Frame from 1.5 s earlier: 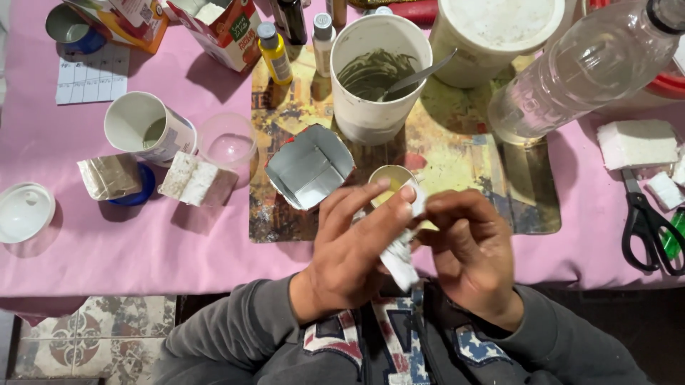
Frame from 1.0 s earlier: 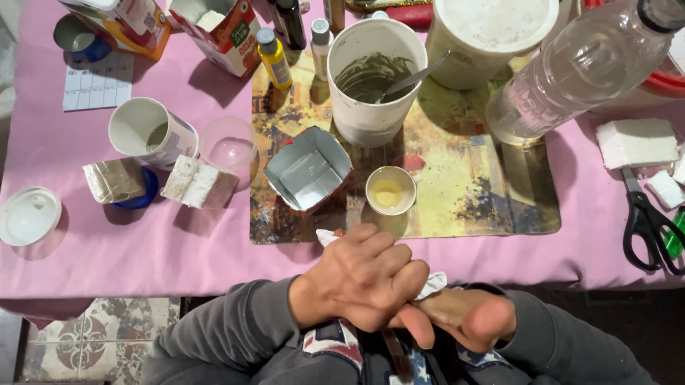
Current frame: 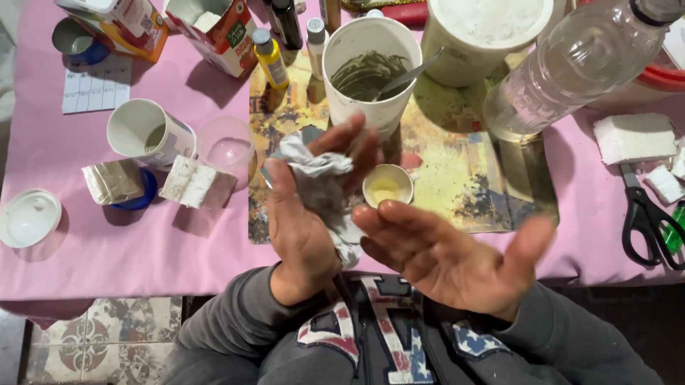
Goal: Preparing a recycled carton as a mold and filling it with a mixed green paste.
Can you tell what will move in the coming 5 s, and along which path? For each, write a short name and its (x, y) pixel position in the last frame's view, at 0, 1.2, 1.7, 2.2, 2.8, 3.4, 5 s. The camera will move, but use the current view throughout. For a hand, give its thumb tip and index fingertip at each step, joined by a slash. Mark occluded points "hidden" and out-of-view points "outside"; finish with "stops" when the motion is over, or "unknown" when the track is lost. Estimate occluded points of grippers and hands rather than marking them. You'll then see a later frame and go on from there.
crumpled white paper tissue: (321, 187) (445, 197) (331, 258) (435, 227) (416, 212) (341, 279) (494, 139)
small paper cup: (387, 187) (387, 187) (387, 187) (387, 187) (387, 187) (387, 187) (445, 164)
cut red carton mold with silver lining: (300, 144) (300, 144) (300, 144) (300, 144) (300, 144) (300, 144) (304, 178)
left hand: (271, 157)/(359, 124) (297, 182)/(420, 165) (358, 202)/(452, 179) (388, 245)/(396, 273) (328, 198)/(443, 202) (310, 199)/(434, 171) (335, 229)/(243, 157)
right hand: (531, 220)/(375, 208) (484, 226)/(477, 206) (365, 308)/(342, 264) (406, 247)/(392, 240) (433, 223)/(417, 187) (387, 282)/(357, 247) (441, 225)/(449, 156)

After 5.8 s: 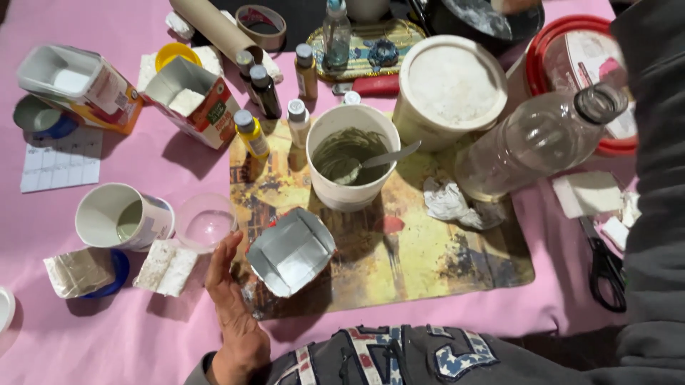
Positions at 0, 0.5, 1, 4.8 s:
small paper cup: (477, 100) (502, 33) (477, 44) (335, 29)
left hand: (242, 319)/(219, 245) (208, 352)/(209, 246) (206, 344)/(208, 246) (310, 307)/(248, 228)

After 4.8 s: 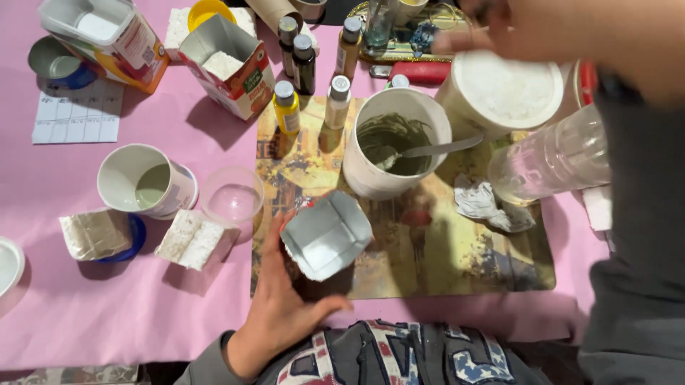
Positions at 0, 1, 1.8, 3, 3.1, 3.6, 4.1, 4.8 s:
cut red carton mold with silver lining: (325, 235) (400, 304) (403, 287) (386, 297) (387, 297) (377, 289) (377, 282) (382, 279)
metal spoon: (430, 150) (414, 157) (433, 129) stops
left hand: (340, 307)/(280, 216) (352, 300)/(323, 184) (375, 321)/(372, 242) (352, 318)/(395, 257) (352, 317)/(394, 257) (343, 308)/(381, 249) (332, 300)/(360, 232) (332, 288)/(358, 234)

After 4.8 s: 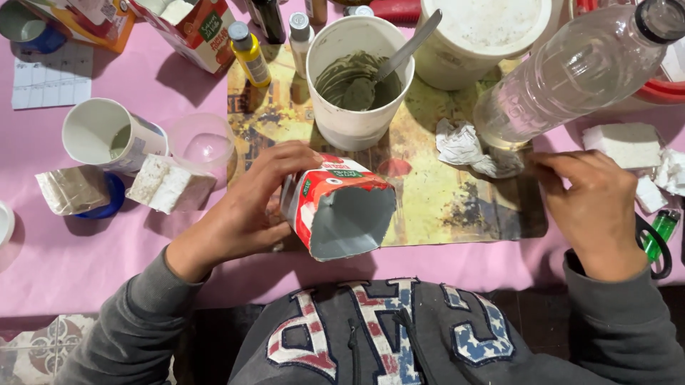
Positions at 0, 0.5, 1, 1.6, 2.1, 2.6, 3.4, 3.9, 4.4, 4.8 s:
crumpled white paper tissue: (473, 150) (473, 150) (473, 150) (473, 150) (473, 150) (473, 150) (471, 170) (439, 160) stops
cut red carton mold with silver lining: (340, 207) (343, 208) (346, 201) (360, 209) (354, 216) (326, 205) (352, 205) (363, 211) (365, 229) (365, 229)
white tub of green paste: (359, 80) (359, 80) (359, 80) (359, 80) (359, 80) (359, 80) (359, 80) (359, 80) (360, 94) (360, 115)
metal spoon: (398, 58) (398, 58) (398, 58) (398, 58) (398, 58) (398, 58) (398, 58) (398, 58) (387, 97) (403, 116)
left hand: (301, 225)/(317, 165) (303, 228)/(321, 164) (309, 223)/(337, 161) (324, 233)/(358, 163) (331, 245)/(363, 173) (282, 227)/(304, 161) (318, 217)/(319, 157) (338, 242)/(334, 146) (376, 162)/(326, 74) (353, 139)/(286, 68)
right hand: (540, 176)/(534, 161) (488, 190)/(482, 163) (387, 270)/(379, 226) (401, 262)/(398, 221) (412, 249)/(395, 228) (452, 210)/(444, 158) (465, 173)/(470, 156) (450, 144)/(461, 92) (396, 85)/(394, 75) (443, 130)/(432, 103)

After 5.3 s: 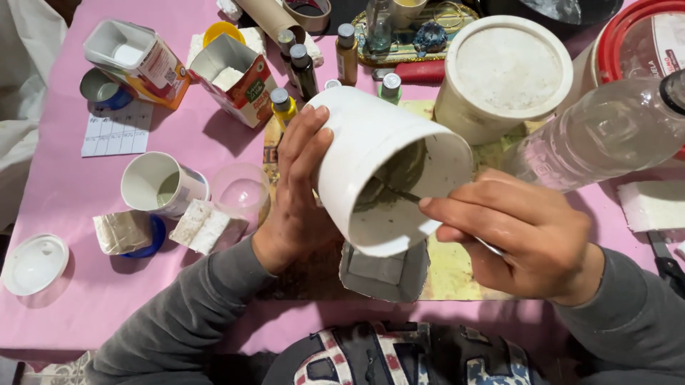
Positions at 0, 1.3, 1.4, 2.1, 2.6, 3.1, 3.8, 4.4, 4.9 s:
white tub of green paste: (391, 171) (413, 171) (414, 171) (416, 175) (418, 174) (412, 171) (407, 165) (401, 161) (378, 142)
metal spoon: (412, 199) (443, 235) (441, 231) (428, 211) (426, 215) (448, 181) (451, 173) (454, 184) (435, 167)
left hand: (374, 187)/(321, 131) (388, 185)/(349, 126) (387, 188)/(352, 127) (392, 204)/(357, 127) (391, 203)/(359, 128) (388, 193)/(354, 125) (383, 185)/(349, 121) (381, 183)/(344, 120) (368, 173)/(338, 120)
right hand: (443, 217)/(434, 196) (466, 289)/(459, 247) (464, 295)/(456, 253) (446, 268)/(442, 229) (450, 247)/(441, 223) (463, 222)/(454, 202) (477, 204)/(467, 186) (473, 199)/(468, 185) (458, 166)/(448, 159)

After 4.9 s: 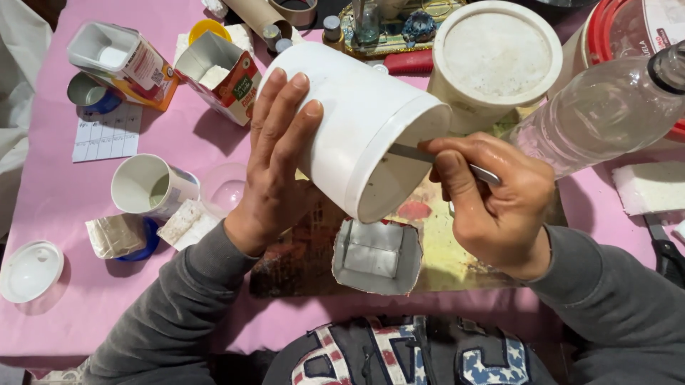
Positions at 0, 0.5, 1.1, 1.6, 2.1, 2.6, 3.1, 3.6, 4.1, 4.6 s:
white tub of green paste: (359, 130) (343, 117) (336, 105) (332, 103) (330, 131) (341, 152) stops
metal spoon: (415, 154) (417, 138) (406, 95) (419, 82) (471, 114) (489, 194) (477, 225) (426, 249) (393, 265) (389, 267)
left hand: (354, 164)/(315, 110) (326, 145)/(313, 114) (345, 156)/(267, 93) (353, 165)/(273, 99) (352, 193)/(305, 118) (313, 245)/(287, 191) (366, 277)/(352, 219) (377, 292)/(364, 223) (367, 279)/(352, 227) (376, 296)/(350, 225)
right hand: (442, 152)/(432, 146) (443, 131)/(431, 142) (504, 77)/(480, 81) (539, 60)/(507, 66) (606, 73)/(574, 89) (606, 147)/(569, 163) (593, 183)/(554, 194) (487, 236)/(470, 228) (438, 292)/(417, 270) (430, 300)/(411, 273)

